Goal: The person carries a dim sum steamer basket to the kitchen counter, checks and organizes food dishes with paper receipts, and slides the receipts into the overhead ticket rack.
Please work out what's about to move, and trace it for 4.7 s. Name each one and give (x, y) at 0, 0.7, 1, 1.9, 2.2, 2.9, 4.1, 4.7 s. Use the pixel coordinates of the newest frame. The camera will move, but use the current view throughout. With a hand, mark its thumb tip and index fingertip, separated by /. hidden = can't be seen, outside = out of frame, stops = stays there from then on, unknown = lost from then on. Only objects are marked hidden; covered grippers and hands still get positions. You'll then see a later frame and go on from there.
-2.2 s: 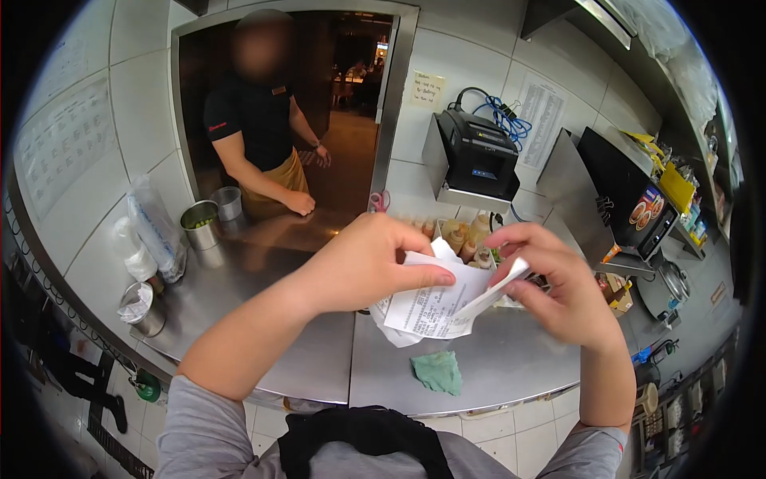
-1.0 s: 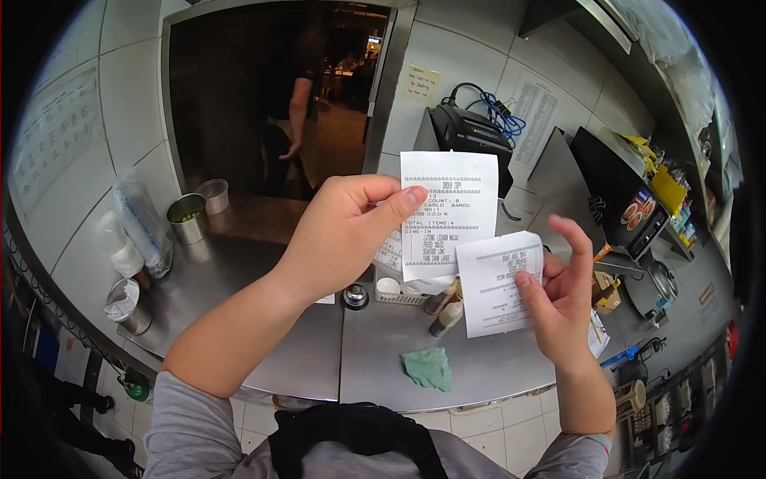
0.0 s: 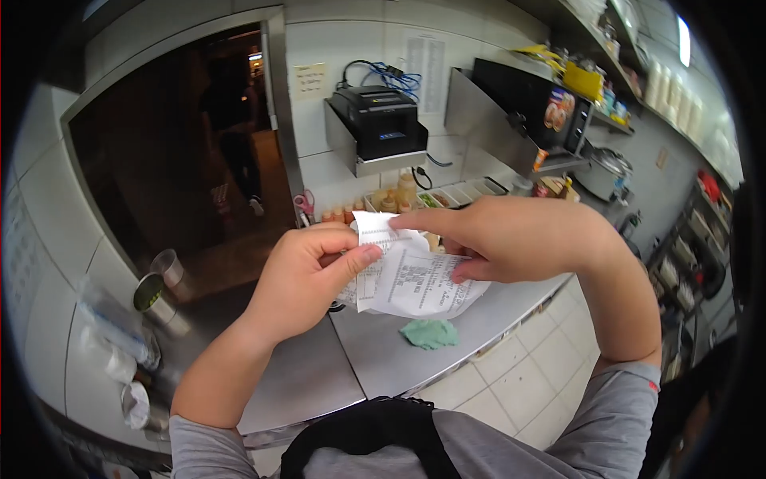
bunch of white paper receipts: (373, 257) (371, 281) (302, 204) (258, 180) (251, 192) (256, 203) (159, 408) (141, 436)
white printed order receipt: (431, 285) (425, 308) (355, 194) (388, 4) outside outside outside outside
left hand: (378, 253)/(377, 255) (375, 294)/(385, 286) (310, 221)/(305, 199) (245, 192)/(236, 175) (234, 203)/(227, 187) (239, 216)/(230, 196) (152, 418)/(145, 407) (135, 442)/(129, 434)
right hand: (465, 271)/(407, 218) (438, 291)/(395, 224) (372, 232)/(366, 178) unknown

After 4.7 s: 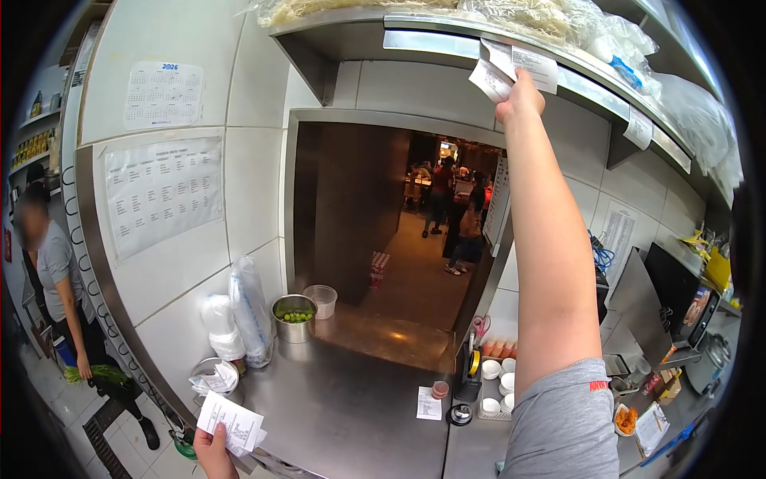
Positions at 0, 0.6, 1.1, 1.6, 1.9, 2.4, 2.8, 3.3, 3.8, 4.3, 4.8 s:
bunch of white paper receipts: (231, 424) (241, 439) (238, 437) (236, 437) (236, 435) (206, 445) (202, 445) (194, 449) (188, 448) (192, 437) (200, 433)
white printed order receipt: (491, 81) (487, 78) (486, 92) (541, 112) (459, 95) (425, 42) (411, 45) (415, 64) (435, 78) hidden hidden
short white paper receipt: (536, 68) (538, 68) (539, 67) (588, 95) (496, 67) (463, 40) (449, 43) (457, 38) (455, 28) (446, 23) (440, 39)
left hand: (219, 424)/(217, 413) (229, 440)/(225, 428) (226, 438)/(223, 426) (225, 437)/(222, 426) (225, 437)/(222, 425) (196, 447)/(193, 437) (192, 448)/(190, 439) (184, 451)/(183, 443) (178, 450)/(176, 441) (182, 439)/(180, 432) (191, 434)/(189, 425)
right hand: (518, 68)/(516, 74) (519, 67)/(512, 71) (524, 69)/(514, 75) (570, 93)/(545, 92) (491, 77)/(470, 76) (448, 48)/(446, 46) (442, 52)/(437, 48) (446, 38)/(441, 50) (448, 37)/(467, 39) (447, 45)/(457, 38) (426, 61)/(435, 61)

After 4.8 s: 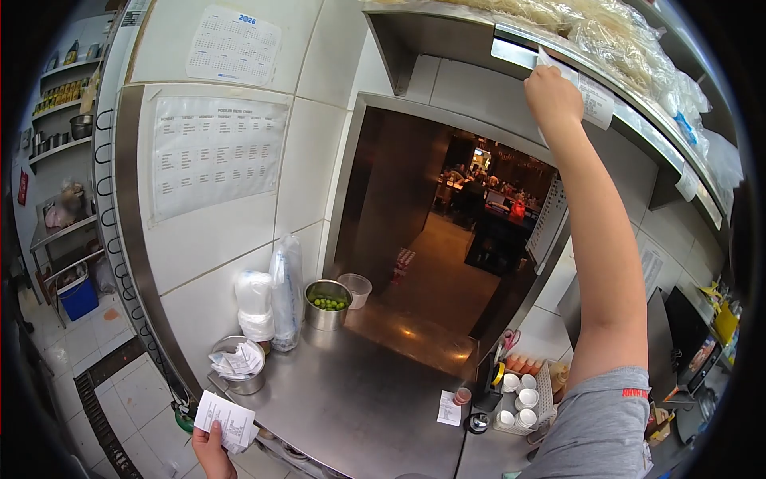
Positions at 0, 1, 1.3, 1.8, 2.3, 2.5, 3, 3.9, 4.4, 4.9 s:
bunch of white paper receipts: (225, 422) (258, 439) (272, 441) (268, 443) (275, 440) (277, 439) (276, 442) (281, 448) (289, 451) (289, 452)
white printed order receipt: hidden (573, 147) (579, 142) (592, 134) (605, 125) (634, 132) (634, 138) (640, 134) (641, 134) (631, 129)
left hand: (214, 422)/(213, 412) (247, 441)/(244, 430) (260, 442)/(258, 431) (257, 446)/(254, 435) (267, 445)/(262, 432) (270, 444)/(265, 432) (267, 447)/(262, 434) (270, 451)/(266, 440) (283, 456)/(277, 443) (281, 458)/(276, 445)
right hand: (537, 81)/(541, 83) (535, 87)/(551, 60) (549, 97)/(552, 71) (565, 87)/(551, 57) (591, 85)/(597, 65) (640, 101)/(648, 102) (641, 111)/(643, 105) (620, 115)/(634, 110) (623, 128)/(621, 104) (602, 122)/(607, 90)

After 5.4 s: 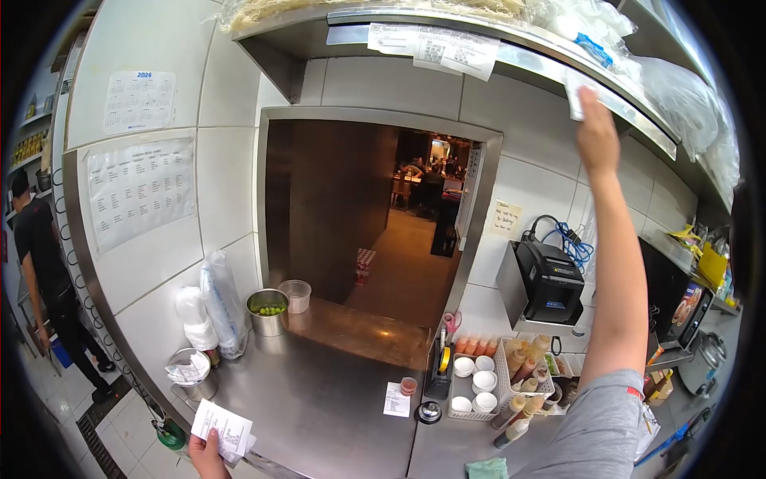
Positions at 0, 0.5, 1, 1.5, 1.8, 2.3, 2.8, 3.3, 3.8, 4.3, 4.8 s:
bunch of white paper receipts: (223, 430) (216, 430) (246, 400) (432, 311) (519, 421) hidden hidden hidden hidden hidden hidden
white paper receipt: (579, 93) (494, 64) (505, 63) hidden hidden hidden hidden hidden hidden hidden hidden
white order copy receipt: hidden hidden hidden (451, 302) (554, 433) hidden hidden hidden hidden hidden hidden
left hand: (212, 429)/(210, 418) (206, 430)/(204, 419) (232, 403)/(229, 391) (432, 312)/(441, 291) (535, 414)/(545, 409) unknown
right hand: (590, 114)/(581, 86) (471, 79)/(494, 46) (491, 81)/(497, 38) (475, 326)/(478, 315) (560, 461)/(573, 454) unknown

